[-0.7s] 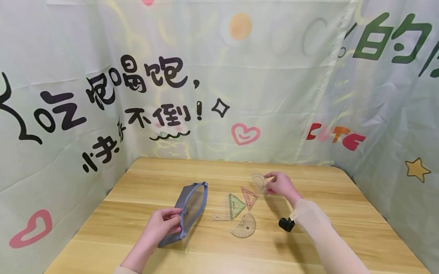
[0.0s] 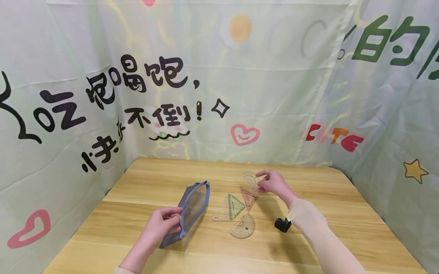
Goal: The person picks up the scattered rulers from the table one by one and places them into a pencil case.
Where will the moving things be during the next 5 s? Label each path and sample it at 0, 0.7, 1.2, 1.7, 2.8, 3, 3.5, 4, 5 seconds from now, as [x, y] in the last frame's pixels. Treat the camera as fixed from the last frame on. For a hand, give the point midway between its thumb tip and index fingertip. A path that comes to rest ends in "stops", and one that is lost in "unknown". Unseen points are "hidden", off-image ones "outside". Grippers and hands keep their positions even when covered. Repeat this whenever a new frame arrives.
small clear protractor: [250, 180] [242, 178] [234, 178] [228, 180] [217, 184] [215, 185] [210, 187] [204, 190] [199, 198]
right hand: [261, 181] [253, 178] [244, 178] [238, 179] [228, 183] [226, 184] [220, 186] [216, 189] [209, 194]

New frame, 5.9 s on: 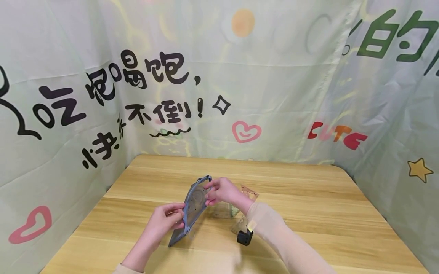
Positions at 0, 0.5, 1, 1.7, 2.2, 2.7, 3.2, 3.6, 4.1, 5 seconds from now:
right hand: [208, 194] [208, 194] [208, 194] [211, 192] [213, 191] [214, 191] [219, 192] [223, 195] [226, 196] [229, 202]

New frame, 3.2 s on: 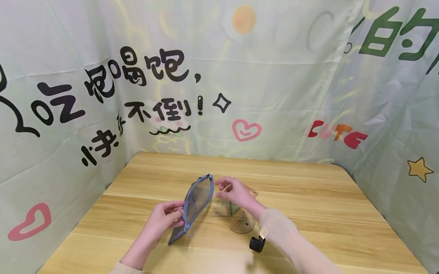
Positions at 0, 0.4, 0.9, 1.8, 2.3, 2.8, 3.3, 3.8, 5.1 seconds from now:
right hand: [219, 191] [223, 193] [225, 194] [229, 200] [235, 203] [241, 209] [242, 214] [245, 217] [250, 222]

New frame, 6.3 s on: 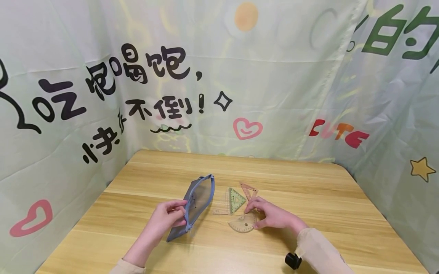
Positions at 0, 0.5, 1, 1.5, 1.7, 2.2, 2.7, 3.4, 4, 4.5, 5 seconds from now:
larger clear protractor with dark markings: [244, 223] [242, 221] [239, 219] [238, 217] [238, 217] [236, 218] [236, 216] [236, 216] [237, 212] [237, 209] [235, 208]
right hand: [253, 222] [254, 221] [253, 219] [249, 216] [249, 217] [250, 217] [250, 215] [250, 216] [251, 214] [249, 212] [247, 209]

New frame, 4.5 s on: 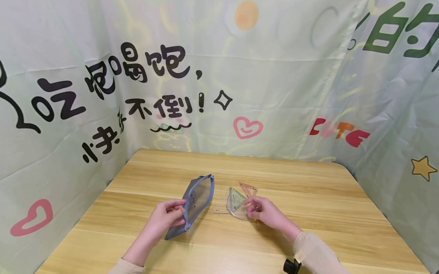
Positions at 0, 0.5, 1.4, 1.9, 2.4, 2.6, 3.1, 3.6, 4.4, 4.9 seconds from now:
larger clear protractor with dark markings: [237, 209] [235, 207] [229, 201] [223, 199] [220, 197] [218, 196] [213, 196] [209, 195] [203, 195] [199, 195]
right hand: [249, 211] [247, 209] [243, 204] [236, 199] [232, 197] [230, 196] [227, 196] [222, 195] [215, 193] [211, 193]

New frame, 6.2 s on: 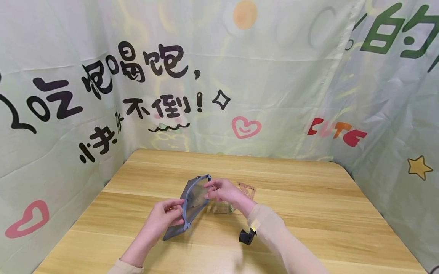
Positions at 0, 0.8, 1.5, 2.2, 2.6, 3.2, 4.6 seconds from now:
right hand: [208, 193] [214, 192] [219, 188] [223, 186] [227, 184] [234, 182] [245, 182]

